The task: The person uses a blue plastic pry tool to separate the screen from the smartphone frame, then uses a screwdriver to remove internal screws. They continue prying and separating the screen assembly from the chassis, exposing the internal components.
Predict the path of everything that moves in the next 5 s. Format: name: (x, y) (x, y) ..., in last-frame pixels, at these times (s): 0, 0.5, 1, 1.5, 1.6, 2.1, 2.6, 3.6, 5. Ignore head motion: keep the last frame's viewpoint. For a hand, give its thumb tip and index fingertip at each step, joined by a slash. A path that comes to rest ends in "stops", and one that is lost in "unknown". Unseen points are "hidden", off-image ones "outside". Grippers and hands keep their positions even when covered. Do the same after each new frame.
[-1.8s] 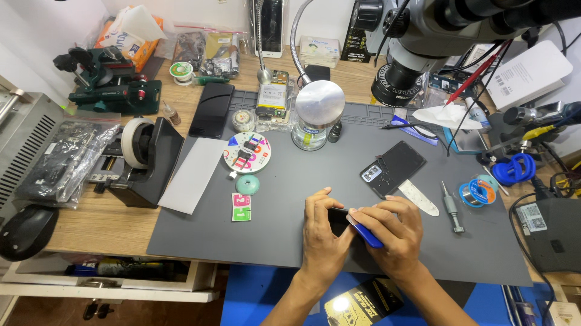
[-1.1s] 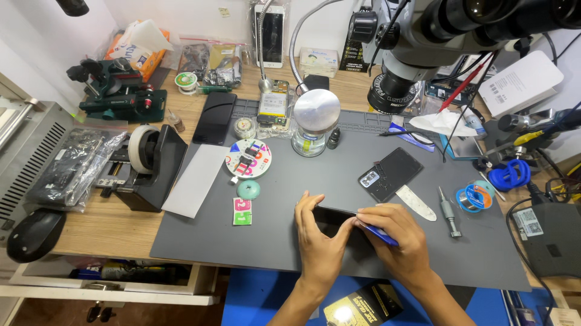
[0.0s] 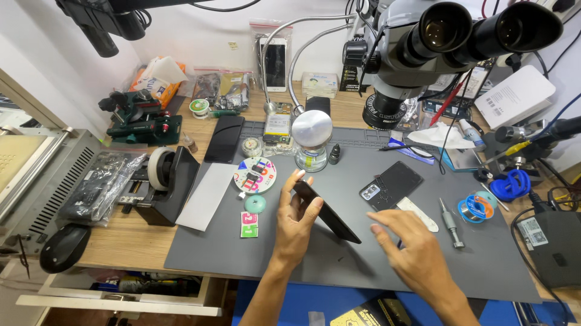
black smartphone with exposed internals: (328, 213) (315, 209) (312, 215) (314, 220) (316, 221) (321, 237) stops
blue plastic pry tool: (402, 229) (389, 233) stops
gray precision screwdriver: (450, 225) (450, 225) (450, 225) (450, 225) (450, 225) (450, 225) (450, 225) (455, 220) (342, 193)
left hand: (319, 206)/(304, 178) (313, 211)/(295, 179) (301, 209)/(294, 190) (294, 209)/(292, 196) (293, 210)/(292, 197) (292, 220)/(295, 204) (296, 208)/(306, 184) (307, 205)/(339, 204) (314, 208)/(337, 210)
right hand: (376, 234)/(369, 220) (337, 237)/(333, 226) (330, 243)/(326, 233) (329, 250)/(324, 237) (329, 253)/(324, 237) (318, 280)/(349, 225) (317, 275)/(361, 224) (456, 234)/(461, 232) (347, 206)/(335, 197)

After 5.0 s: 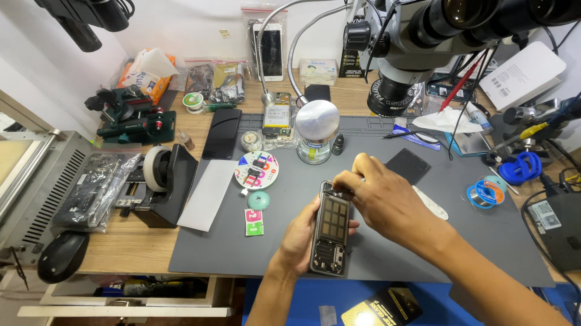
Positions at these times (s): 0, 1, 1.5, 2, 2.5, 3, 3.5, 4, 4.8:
gray precision screwdriver: (350, 186) (357, 185) (354, 187) (396, 181) (403, 185) (440, 193) (448, 205) (426, 204) (376, 196)
left hand: (321, 202)/(344, 203) (321, 202)/(347, 205) (319, 203)/(350, 212) (318, 202)/(344, 200) (311, 200)/(339, 186) (310, 202)/(333, 182) (311, 202)/(334, 182) stops
right hand: (355, 198)/(343, 190) (345, 199)/(350, 178) (351, 199)/(352, 193) (395, 191)/(397, 188) (406, 191)/(410, 193) (444, 205)/(437, 193) (438, 211)/(435, 197) (422, 219)/(412, 198) (372, 207)/(371, 196)

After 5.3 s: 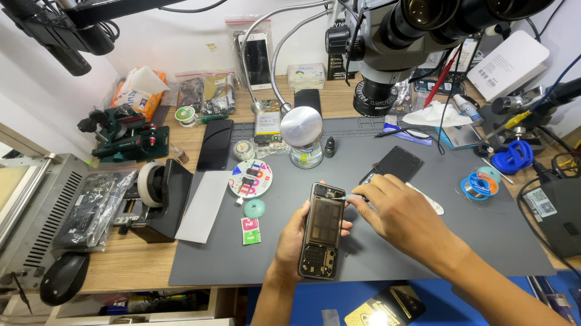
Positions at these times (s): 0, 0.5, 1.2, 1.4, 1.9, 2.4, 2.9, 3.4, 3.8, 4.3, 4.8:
black smartphone with exposed internals: (321, 232) (321, 232) (321, 230) (320, 231) (319, 230) (319, 230) (317, 228) (316, 229) (314, 228) (309, 224) (317, 218)
gray precision screwdriver: (358, 197) (354, 197) (347, 194) (344, 193) (350, 192) (348, 196) (398, 185) (422, 193) (438, 199) (460, 206) (460, 206)
left hand: (310, 208)/(343, 211) (308, 207)/(342, 203) (308, 205)/(341, 206) (308, 206)/(340, 203) (307, 207)/(334, 205) (307, 206)/(337, 203) (303, 206)/(325, 190) (301, 205)/(320, 187) (297, 206)/(319, 185) (289, 204)/(321, 192) (296, 207)/(281, 182)
right hand: (354, 209)/(359, 200) (359, 202)/(364, 203) (347, 206)/(343, 194) (352, 205)/(345, 203) (343, 207)/(350, 185) (343, 205)/(353, 200) (399, 193)/(402, 195) (404, 187)/(406, 186) (446, 206)/(440, 192) (408, 228)/(397, 222) (353, 237)/(344, 230)

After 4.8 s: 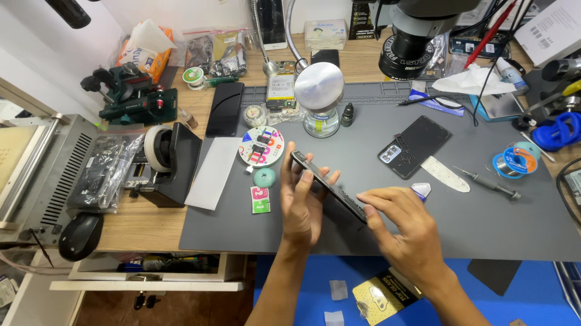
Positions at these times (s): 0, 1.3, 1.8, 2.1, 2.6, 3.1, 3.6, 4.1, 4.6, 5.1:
black smartphone with exposed internals: (330, 189) (334, 180) (358, 181) (366, 182) (369, 179) (367, 179) (379, 184) (366, 177) (344, 205) (337, 204)
blue plastic pry tool: (418, 194) (418, 194) (418, 194) (418, 194) (418, 194) (418, 194) (418, 194) (418, 194) (421, 205) (425, 206)
left hand: (308, 177)/(293, 150) (355, 199)/(330, 167) (380, 196)/(359, 164) (394, 196)/(372, 166) (395, 190)/(379, 165) (382, 198)/(384, 170) (395, 203)/(403, 178) (385, 197)/(370, 153) (316, 180)/(338, 149) (316, 177)/(339, 149)
right hand: (369, 212)/(360, 204) (361, 199)/(353, 182) (384, 195)/(376, 178) (391, 189)/(387, 184) (394, 183)/(389, 177) (398, 195)/(393, 188) (421, 204)/(401, 201) (421, 186)/(406, 175) (421, 215)/(418, 210) (422, 216)/(424, 210)

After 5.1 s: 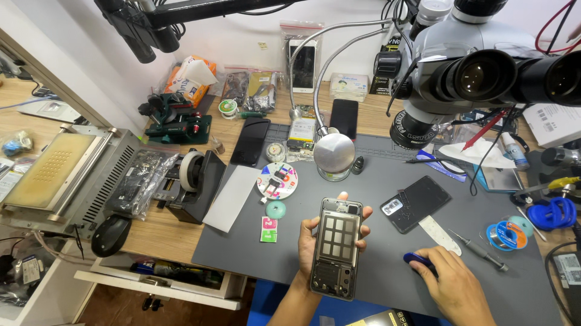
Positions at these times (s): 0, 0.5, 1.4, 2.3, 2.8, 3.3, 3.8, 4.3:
black smartphone with exposed internals: (337, 249) (338, 249) (345, 251) (348, 249) stops
blue plastic pry tool: (419, 262) (420, 264) (407, 266) stops
gray precision screwdriver: (480, 252) (480, 252) (452, 242) (380, 219) (378, 217) (376, 211) stops
left hand: (322, 222)/(346, 200) (323, 224)/(348, 201) (332, 229)/(360, 205) (336, 224)/(362, 205) (342, 227)/(360, 206) stops
right hand: (415, 271)/(418, 265) (415, 271)/(415, 265) (445, 252)/(447, 235) (379, 230)/(381, 218) (376, 235)/(374, 216) (372, 232)/(374, 212) (374, 221)/(377, 215) (376, 231)/(374, 206)

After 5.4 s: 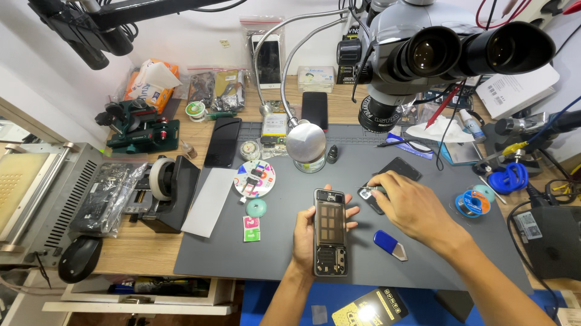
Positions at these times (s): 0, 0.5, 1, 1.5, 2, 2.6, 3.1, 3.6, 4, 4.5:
black smartphone with exposed internals: (330, 234) (335, 233) (334, 235) (338, 237) (335, 235) (335, 240) (325, 249) stops
gray precision screwdriver: (375, 190) (343, 204) (341, 204) (344, 201) (341, 200) (341, 207) (347, 211) (355, 217) stops
left hand: (316, 213)/(334, 193) (322, 213)/(335, 192) (320, 213)/(333, 191) (325, 212)/(344, 210) (322, 211)/(343, 215) (321, 215)/(346, 219) (314, 224)/(333, 207) stops
right hand: (377, 199)/(375, 192) (344, 212)/(345, 210) (338, 213)/(343, 207) (341, 213)/(345, 203) (335, 214)/(343, 204) (338, 215)/(347, 208) (360, 225)/(338, 210) (357, 224)/(356, 218) (354, 224)/(350, 216) (351, 228)/(353, 220)

